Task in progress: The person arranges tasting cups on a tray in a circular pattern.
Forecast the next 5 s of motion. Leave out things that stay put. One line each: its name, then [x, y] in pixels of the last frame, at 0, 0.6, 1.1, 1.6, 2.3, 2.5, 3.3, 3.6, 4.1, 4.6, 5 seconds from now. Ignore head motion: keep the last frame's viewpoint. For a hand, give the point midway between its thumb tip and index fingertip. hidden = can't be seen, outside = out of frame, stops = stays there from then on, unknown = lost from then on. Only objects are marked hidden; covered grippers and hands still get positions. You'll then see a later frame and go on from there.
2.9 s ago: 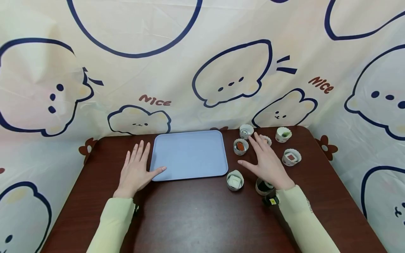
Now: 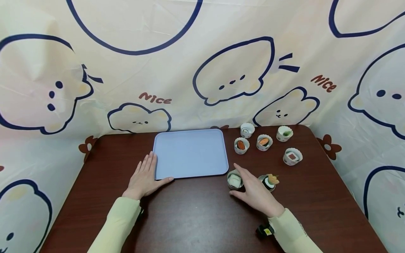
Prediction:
paper cup with white square food: [235, 180] [235, 179] [235, 180] [234, 180] [231, 179] [230, 178] [226, 175] [225, 173] [223, 170] [219, 165] [216, 160]
right hand: [228, 178] [231, 178] [231, 180] [229, 180] [227, 179] [226, 179] [222, 175] [220, 174] [218, 171] [214, 166] [211, 161]

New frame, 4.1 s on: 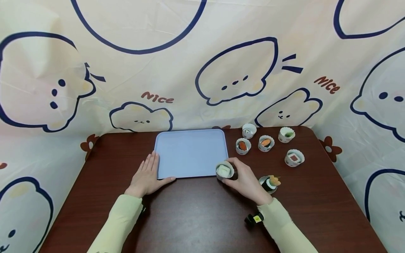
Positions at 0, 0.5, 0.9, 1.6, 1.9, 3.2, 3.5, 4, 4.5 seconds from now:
paper cup with white square food: [225, 171] [221, 165] [218, 160] [212, 154] [210, 153] [199, 140] [196, 136] [191, 134] [189, 135]
right hand: [219, 171] [215, 166] [213, 161] [207, 156] [206, 155] [195, 141] [192, 138] [187, 135] [185, 136]

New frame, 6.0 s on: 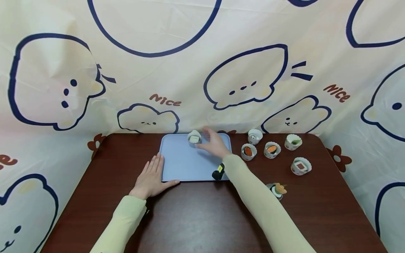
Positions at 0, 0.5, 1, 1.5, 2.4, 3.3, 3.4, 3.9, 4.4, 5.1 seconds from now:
right hand: [195, 137] [196, 136] [197, 133] [199, 134] [211, 140] [228, 147] [230, 147] [239, 148] [247, 151] [258, 156]

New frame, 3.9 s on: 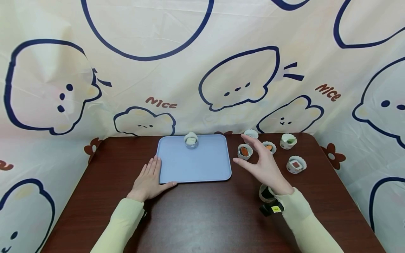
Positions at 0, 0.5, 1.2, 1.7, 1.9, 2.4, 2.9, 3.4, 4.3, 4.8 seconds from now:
right hand: [234, 147] [243, 150] [254, 155] [260, 162] [261, 166] [260, 177] [261, 182] [262, 186] [262, 191] [263, 189]

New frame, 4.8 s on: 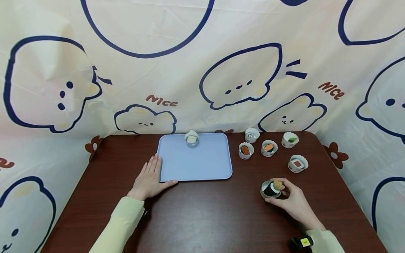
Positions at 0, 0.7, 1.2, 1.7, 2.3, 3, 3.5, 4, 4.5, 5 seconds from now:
paper cup with tempura hand roll: [271, 190] [270, 188] [268, 186] [264, 183] [262, 183] [260, 181] [251, 178] [245, 176] [241, 173] [235, 166]
right hand: [264, 189] [264, 187] [262, 184] [259, 182] [257, 182] [254, 180] [245, 177] [239, 176] [236, 172] [230, 166]

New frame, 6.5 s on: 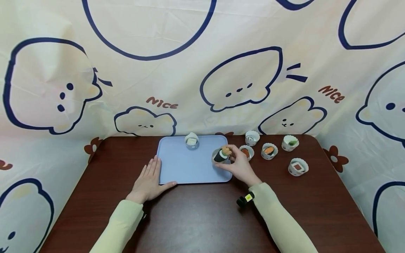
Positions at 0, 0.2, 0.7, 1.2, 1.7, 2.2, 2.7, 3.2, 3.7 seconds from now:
paper cup with tempura hand roll: [221, 156] [218, 154] [214, 149] [211, 147] [208, 145] stops
right hand: [215, 156] [213, 154] [209, 148] [206, 146] [202, 145] stops

